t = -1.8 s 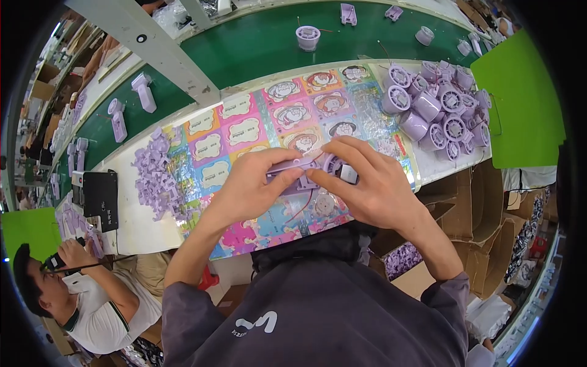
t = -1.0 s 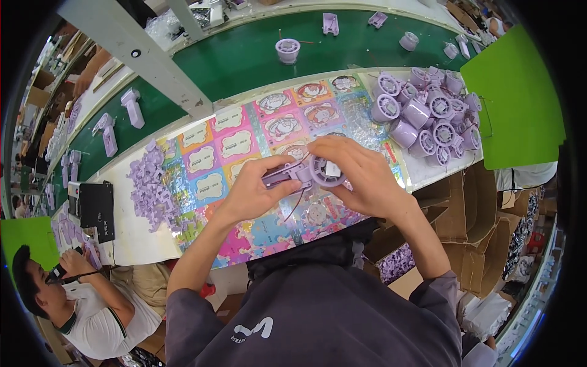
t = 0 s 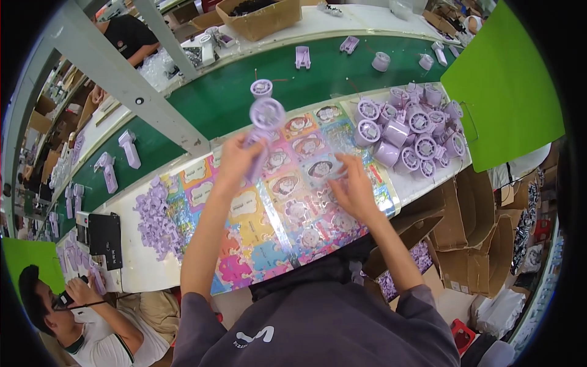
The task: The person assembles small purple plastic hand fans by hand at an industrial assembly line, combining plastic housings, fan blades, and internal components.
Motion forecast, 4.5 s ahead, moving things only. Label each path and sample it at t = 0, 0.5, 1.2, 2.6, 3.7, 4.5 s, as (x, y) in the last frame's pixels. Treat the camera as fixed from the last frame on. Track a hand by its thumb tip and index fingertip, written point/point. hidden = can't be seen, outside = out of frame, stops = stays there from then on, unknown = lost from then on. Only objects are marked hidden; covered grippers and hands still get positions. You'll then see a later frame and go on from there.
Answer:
purple hand fan with open handle: (261, 136) (216, 101) (154, 138) stops
round purple fan head: (262, 89) (262, 89) (236, 133) hidden hidden hidden
pile of small purple clips: (159, 218) (159, 218) (159, 218) (160, 213) (184, 214) (180, 212)
left hand: (261, 142)/(261, 141) (215, 102)/(204, 107) (256, 155)/(258, 138) (173, 230)/(158, 220) (159, 198)/(155, 197) (176, 184)/(172, 177)
right hand: (328, 186)/(334, 159) (323, 186)/(328, 170) (328, 184)/(333, 170) (224, 216)/(227, 206) (222, 212)/(228, 208) (219, 205)/(217, 196)

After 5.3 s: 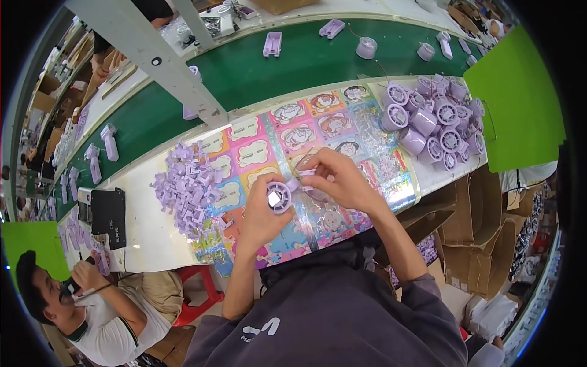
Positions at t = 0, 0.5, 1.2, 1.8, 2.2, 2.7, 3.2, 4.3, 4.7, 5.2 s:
round purple fan head: (280, 196) (290, 204) (291, 210) (296, 208) (330, 156) (323, 161) (324, 158) (377, 200) (368, 187) (348, 186)
purple handle shell: (272, 44) (272, 44) (272, 44) (272, 44) (272, 44) (310, 14) (311, 47) (294, 171) (307, 190) (313, 199)
purple handle shell: (331, 28) (331, 28) (331, 28) (331, 28) (331, 28) (331, 28) (314, 65) (309, 123) stops
small purple hinge clip: (306, 172) (306, 187) (302, 192) (303, 185) (348, 140) (342, 144) (342, 142) (356, 195) (346, 192) (323, 194)
left hand: (291, 208)/(280, 180) (300, 214)/(292, 187) (291, 195)/(294, 190) (295, 186)/(297, 183) (254, 71)/(229, 55) (289, 34)/(280, 35) (281, 82)/(273, 78) (282, 187)/(282, 162) (295, 207)/(303, 173) (315, 213)/(317, 180)
right hand: (307, 178)/(309, 169) (305, 189)/(307, 170) (302, 200)/(302, 179) (305, 189)/(303, 179) (350, 139)/(349, 135) (344, 144)/(345, 140) (348, 140)/(346, 137) (373, 215)/(366, 188) (364, 206)/(349, 185) (354, 208)/(328, 191)

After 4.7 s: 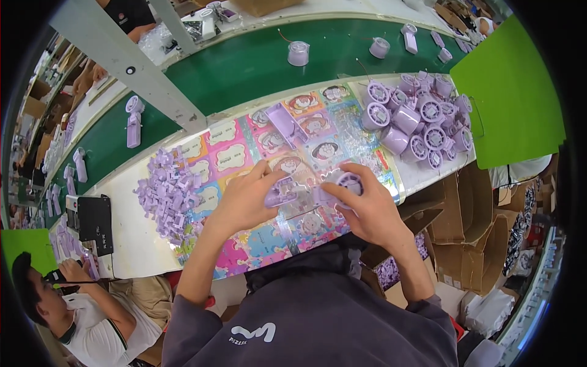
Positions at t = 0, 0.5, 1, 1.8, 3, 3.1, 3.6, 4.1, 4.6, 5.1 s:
round purple fan head: (349, 188) (328, 188) (325, 190) (321, 183) (203, 60) stops
round purple fan head: (298, 53) (298, 53) (298, 53) (298, 53) (275, 54) (286, 54) (249, 219) (215, 245) (189, 236) (219, 215)
purple handle shell: (281, 193) (286, 202) (282, 199) (285, 198) (203, 84) stops
small purple hinge clip: (325, 194) (301, 197) (300, 193) hidden hidden hidden hidden hidden hidden hidden
small purple hinge clip: hidden hidden hidden hidden hidden hidden hidden (224, 157) (241, 165) (248, 189)
left hand: (274, 210)/(282, 176) (293, 216)/(295, 182) (299, 208)/(295, 189) (298, 204)/(298, 184) (278, 69)/(270, 53) (286, 68)/(279, 52) (275, 244)/(262, 199) (236, 231)/(250, 212) (217, 220)/(236, 198) (241, 208)/(241, 191)
right hand: (345, 208)/(327, 186) (334, 211)/(305, 193) (332, 208)/(305, 192) (331, 203)/(305, 188) (335, 163)/(337, 155) (337, 163)/(338, 155) (336, 171)/(335, 167) (233, 174)/(226, 165) (249, 166)/(245, 159) (265, 197)/(252, 184)

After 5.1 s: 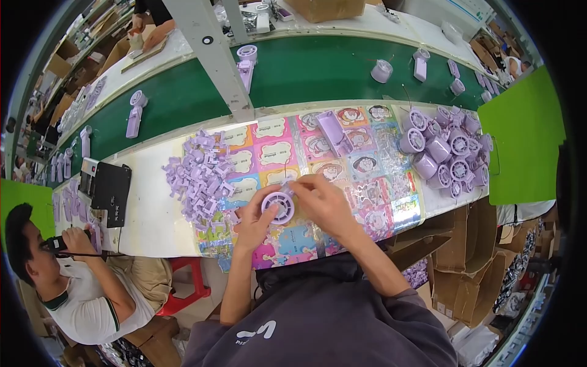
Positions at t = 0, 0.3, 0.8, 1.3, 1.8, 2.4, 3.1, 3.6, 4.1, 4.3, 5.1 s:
round purple fan head: (277, 208) (277, 212) (286, 222) (296, 231) (330, 177) (386, 192) (395, 189) (381, 159) (292, 60) (276, 58) (254, 56)
round purple fan head: (382, 71) (382, 71) (382, 71) (382, 71) (382, 71) (382, 71) (382, 71) (382, 71) (382, 71) (382, 71) (329, 95)
round purple fan head: (413, 140) (413, 140) (413, 140) (413, 140) (413, 140) (413, 140) (413, 140) (413, 140) (408, 140) (395, 152) (399, 147)
purple handle shell: (335, 134) (335, 134) (335, 134) (335, 134) (335, 134) (336, 160) (345, 178) (337, 169) (274, 90) (269, 86) (254, 81)
small purple hinge clip: (289, 187) (291, 191) (298, 207) (308, 220) (333, 164) (370, 184) (367, 179) hidden hidden hidden hidden
left hand: (276, 205)/(277, 188) (277, 210)/(277, 190) (290, 217)/(289, 203) (298, 222)/(299, 216) (326, 171)/(325, 164) (328, 168)/(340, 146) (353, 193)/(352, 167) (344, 168)/(344, 153) (282, 78)/(274, 83) (269, 73)/(260, 80) (325, 104)/(327, 88)
right hand: (303, 198)/(295, 183) (295, 202)/(298, 190) (300, 216)/(298, 199) (307, 230)/(306, 215) (328, 208)/(336, 185) (366, 201)/(390, 174) (375, 197)/(384, 155) (380, 177)/(393, 137) (394, 148)/(413, 133) (379, 164)/(395, 140) (385, 162)/(398, 135)

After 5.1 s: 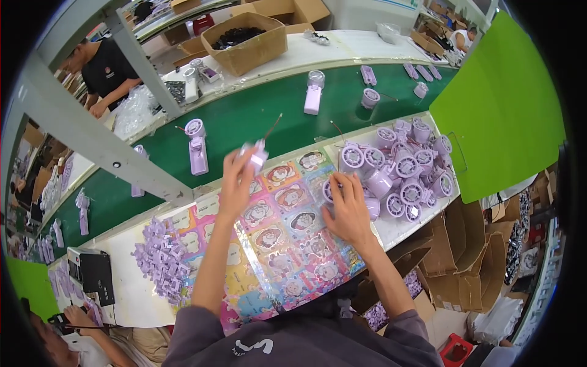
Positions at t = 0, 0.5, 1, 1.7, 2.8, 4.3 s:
round purple fan head: (254, 158) (221, 291) (222, 293) (209, 287) (227, 279) (310, 239)
small purple hinge clip: hidden hidden (173, 222) (220, 228) (255, 268) (324, 223)
left hand: (251, 169)/(249, 152) (247, 283)/(230, 263) (247, 282)/(230, 263) (222, 273)/(215, 259) (234, 268)/(233, 254) (287, 214)/(284, 204)
right hand: (327, 207)/(333, 177) (263, 232)/(252, 221) (190, 238)/(182, 231) (232, 238)/(214, 222) (260, 273)/(257, 260) (325, 225)/(325, 218)

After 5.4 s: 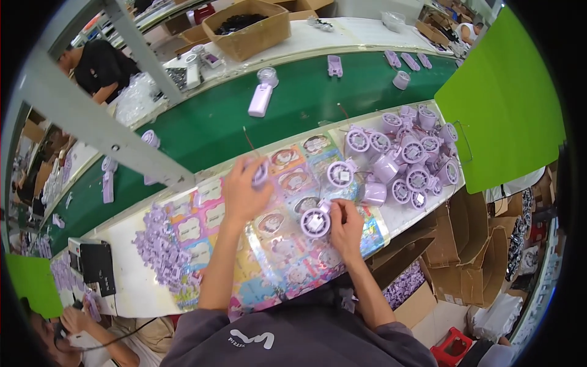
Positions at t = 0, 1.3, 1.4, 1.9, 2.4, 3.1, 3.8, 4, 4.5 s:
round purple fan head: (316, 222) (317, 219) (317, 219) (317, 219) (317, 219) (317, 219) (317, 219) (317, 219) (329, 206)
round purple fan head: (258, 173) (218, 285) (218, 286) (220, 288) (236, 296) (230, 291) (248, 288) (248, 285) (244, 261)
small purple hinge clip: hidden (251, 229) (250, 251) (259, 266) (275, 263) (274, 261) (268, 264) (268, 255) (248, 236)
left hand: (268, 181)/(264, 160) (250, 277)/(240, 256) (248, 282)/(241, 258) (251, 288)/(243, 259) (261, 290)/(260, 270) (270, 266)/(265, 252) (258, 265)/(262, 260) (256, 254)/(261, 250) (237, 239)/(244, 238)
right hand: (334, 205)/(334, 202) (259, 241)/(245, 225) (264, 251)/(248, 243) (267, 267)/(257, 264) (272, 270)/(267, 261) (271, 267)/(269, 253) (269, 274)/(266, 259) (275, 264)/(275, 246) (331, 224)/(333, 207)

